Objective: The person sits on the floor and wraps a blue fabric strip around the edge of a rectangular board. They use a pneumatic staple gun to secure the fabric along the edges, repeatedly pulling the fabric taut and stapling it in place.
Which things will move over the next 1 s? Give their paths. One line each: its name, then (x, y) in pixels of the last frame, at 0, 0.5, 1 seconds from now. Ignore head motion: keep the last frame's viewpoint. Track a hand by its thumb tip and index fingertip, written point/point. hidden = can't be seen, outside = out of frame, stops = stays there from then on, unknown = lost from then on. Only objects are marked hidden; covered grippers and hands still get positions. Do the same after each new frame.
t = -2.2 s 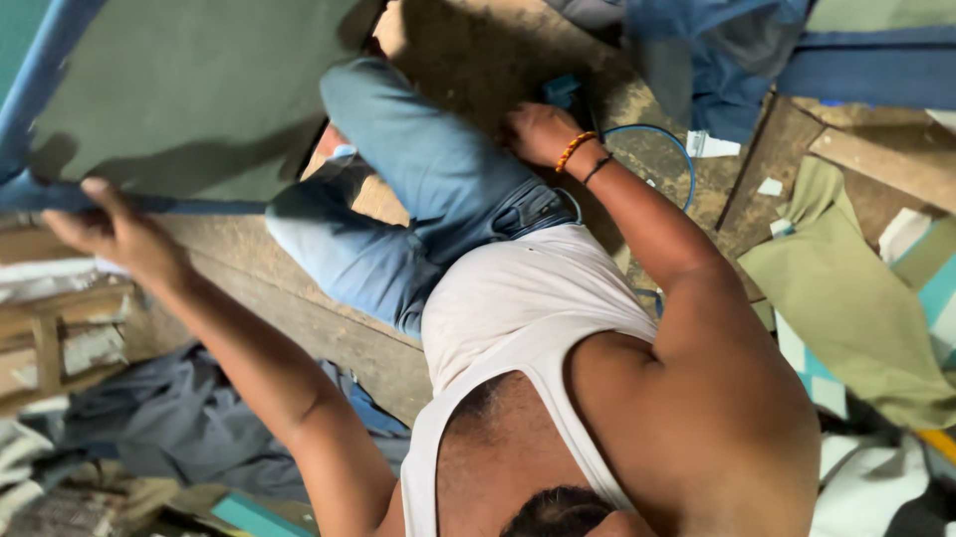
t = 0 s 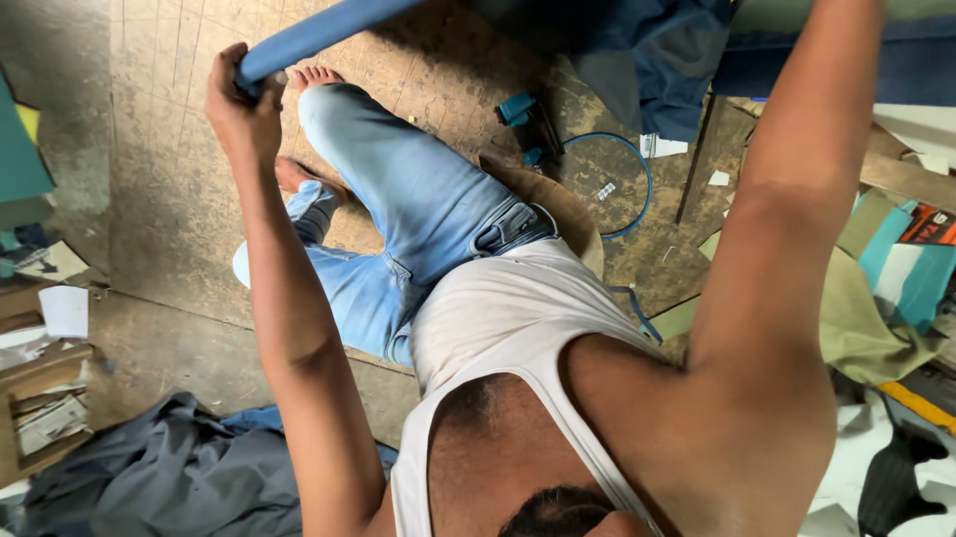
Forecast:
green board edged with blue fabric: (500, 18) (574, 35) (726, 70)
left hand: (279, 75)/(248, 51) (343, 48)/outside (761, 190)/(780, 173)

